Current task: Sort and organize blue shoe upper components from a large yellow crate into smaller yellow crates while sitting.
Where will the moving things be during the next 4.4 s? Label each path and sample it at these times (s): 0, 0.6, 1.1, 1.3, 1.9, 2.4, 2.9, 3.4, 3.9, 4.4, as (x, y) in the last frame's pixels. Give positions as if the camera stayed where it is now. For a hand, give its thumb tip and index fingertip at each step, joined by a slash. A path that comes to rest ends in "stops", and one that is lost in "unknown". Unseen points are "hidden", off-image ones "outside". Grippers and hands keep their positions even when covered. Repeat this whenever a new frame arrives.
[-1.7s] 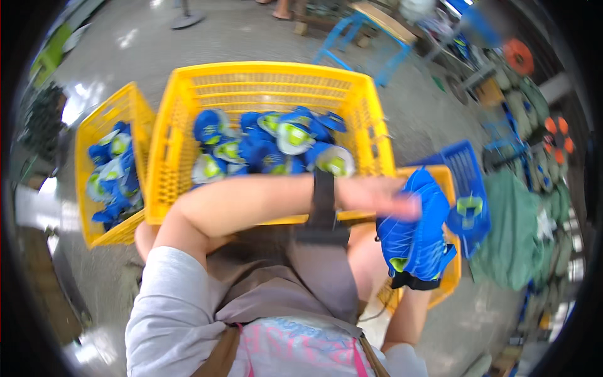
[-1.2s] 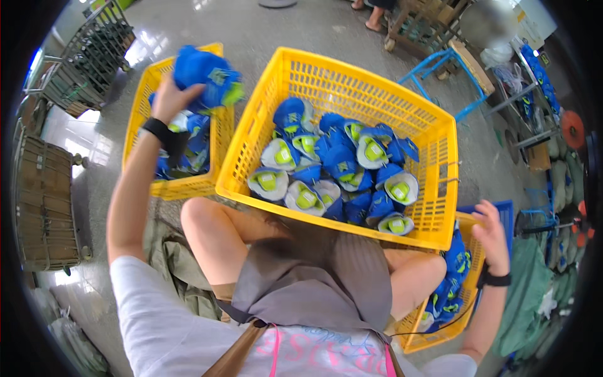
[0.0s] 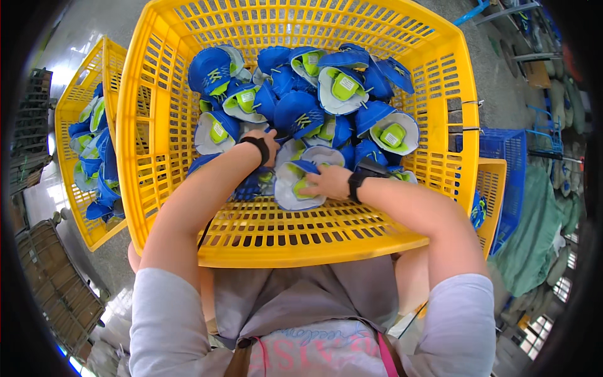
blue shoe upper: (264, 156) (214, 113) (311, 286) (332, 320) (334, 357) outside (301, 345) (218, 304) (66, 148) hidden
bunch of blue shoe uppers: (303, 179) (316, 110) (465, 260) (459, 276) (427, 324) (417, 331) (396, 260) (267, 339) (61, 153) hidden
left hand: (268, 158)/(274, 147) (174, 102)/(163, 87) (282, 277)/(294, 260) (325, 329)/(330, 282) (352, 355)/(321, 355) outside (185, 352)/(231, 312) (202, 345)/(200, 294) (51, 168)/(52, 165) (244, 132)/(252, 92)
right hand: (324, 191)/(300, 194) (339, 136)/(336, 109) (528, 259)/(496, 214) (508, 284)/(473, 242) (380, 358)/(418, 324) (440, 336)/(444, 295) (406, 259)/(386, 239) (283, 321)/(250, 274) (332, 231)/(331, 204) (405, 236)/(400, 220)

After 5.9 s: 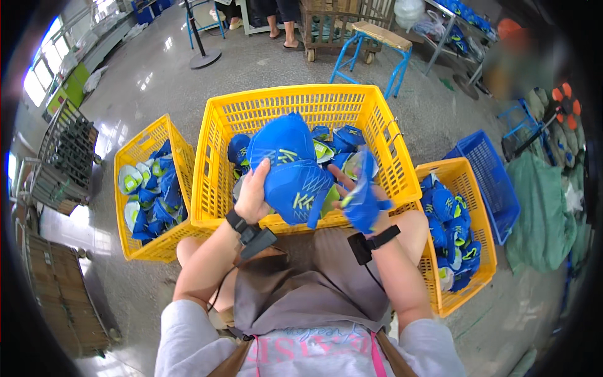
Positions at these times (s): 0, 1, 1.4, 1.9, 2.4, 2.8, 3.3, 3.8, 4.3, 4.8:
bunch of blue shoe uppers: (290, 170) (302, 143) (285, 155) (306, 190) (151, 155) (159, 152) hidden hidden hidden hidden
bunch of blue shoe uppers: (364, 196) (308, 225) (355, 231) (347, 215) (472, 199) hidden hidden hidden hidden hidden
bunch of blue shoe uppers: hidden hidden hidden hidden (241, 151) (241, 151) (248, 159) (316, 173) (338, 192) (465, 218)
left hand: (263, 157)/(278, 154) (268, 177)/(291, 166) (248, 166)/(261, 172) (293, 207)/(309, 185) (149, 156)/(153, 157) (208, 129)/(209, 121) (241, 151)/(239, 146) (300, 156)/(309, 149) (325, 175)/(322, 161) (308, 184)/(302, 161)
right hand: (369, 179)/(351, 163) (333, 250)/(342, 213) (377, 265)/(382, 198) (361, 215)/(348, 168) (488, 201)/(483, 197) (462, 161)/(463, 157) (387, 191)/(381, 179) (325, 155)/(321, 142) (360, 193)/(354, 170) (489, 215)/(488, 214)

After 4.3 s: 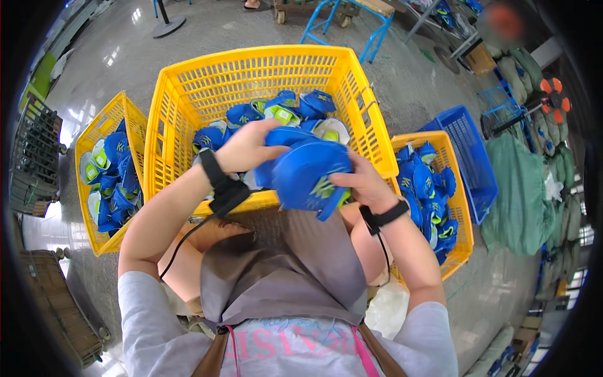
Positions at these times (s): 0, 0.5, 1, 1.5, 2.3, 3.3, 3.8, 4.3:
bunch of blue shoe uppers: (306, 172) (446, 200) (428, 179) hidden hidden hidden hidden hidden
bunch of blue shoe uppers: hidden (276, 155) (281, 154) (266, 157) (295, 176) (258, 181) (308, 175) (171, 144)
bunch of blue shoe uppers: hidden hidden hidden hidden hidden (346, 223) (335, 167) (449, 172)
left hand: (290, 153)/(287, 135) (275, 157)/(269, 131) (283, 158)/(285, 139) (236, 153)/(265, 132) (288, 202)/(267, 179) (219, 168)/(229, 162) (298, 201)/(291, 158) (147, 149)/(146, 143)
right hand: (332, 175)/(325, 146) (471, 200)/(470, 199) (446, 186)/(448, 179) (368, 166)/(376, 123) (334, 189)/(318, 169) (387, 210)/(356, 176) (343, 179)/(342, 162) (455, 186)/(459, 182)

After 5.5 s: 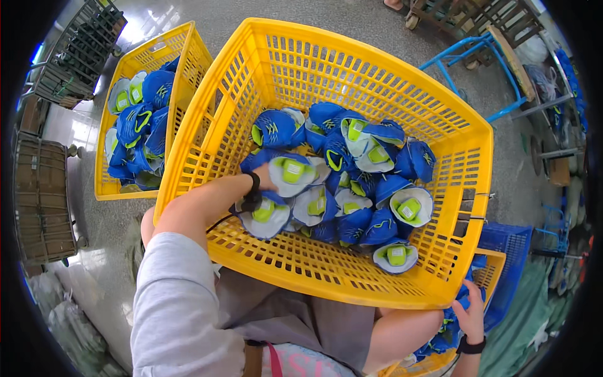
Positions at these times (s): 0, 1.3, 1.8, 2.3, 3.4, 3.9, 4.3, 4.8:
bunch of blue shoe uppers: (283, 172) (341, 331) (293, 308) (229, 278) (339, 253) (415, 251) (425, 258) (392, 272)
bunch of blue shoe uppers: hidden (396, 320) (356, 307) (343, 317) (384, 273) (443, 268) (437, 275) (391, 282)
olive green sack: hidden (144, 312) (144, 312) (144, 312) (144, 312) (149, 294) (189, 308) (160, 314)
left hand: (284, 195)/(280, 166) (352, 361)/(354, 362) (264, 288)/(272, 265) (283, 304)/(295, 283) (164, 263)/(141, 250) (196, 274)/(170, 264) (216, 315)/(210, 307) (152, 295)/(152, 285)
right hand: (454, 307)/(466, 285) (327, 297)/(337, 256) (314, 326)/(324, 283) (367, 372)/(364, 326) (385, 301)/(372, 273) (456, 295)/(438, 273) (459, 306)/(449, 285) (428, 316)/(413, 291)

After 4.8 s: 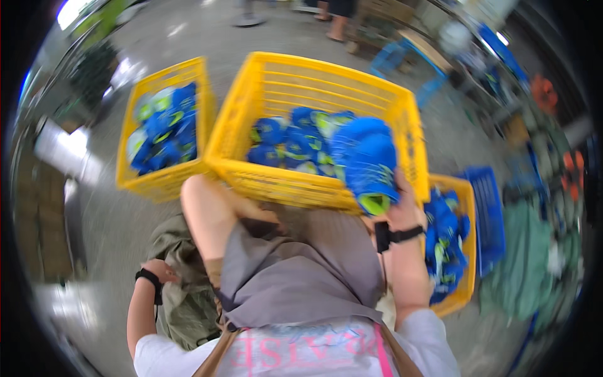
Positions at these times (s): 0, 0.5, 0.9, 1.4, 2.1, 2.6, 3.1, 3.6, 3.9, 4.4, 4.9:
bunch of blue shoe uppers: (363, 146) (344, 166) (333, 162) (368, 185) (190, 93) hidden hidden hidden hidden hidden hidden
bunch of blue shoe uppers: (372, 179) (415, 209) (373, 198) (379, 152) (462, 211) (466, 218) stops
bunch of blue shoe uppers: hidden hidden hidden hidden (273, 121) (274, 132) (271, 142) (326, 137) (348, 165) (336, 150) (341, 141)
bunch of blue shoe uppers: hidden hidden hidden hidden hidden hidden hidden hidden (352, 190) (384, 213) (406, 207)
olive green sack: (184, 283) (183, 268) (183, 254) (184, 232) (184, 232) hidden hidden hidden hidden hidden hidden
left hand: (174, 269)/(173, 262) (330, 164)/(331, 149) (320, 162)/(322, 148) (356, 203)/(353, 169) (191, 105)/(179, 92) (270, 134)/(273, 122) (262, 143)/(275, 134) (308, 132)/(321, 129) (324, 158)/(339, 138) (324, 144)/(326, 139) (315, 134)/(327, 138)
right hand: (400, 167)/(382, 159) (406, 189)/(403, 176) (408, 194)/(393, 179) (392, 185)/(390, 176) (456, 208)/(462, 198) (424, 196)/(434, 166) (423, 192)/(432, 162) (406, 177)/(418, 150) (359, 177)/(369, 153) (417, 204)/(400, 190) (414, 213)/(398, 198)

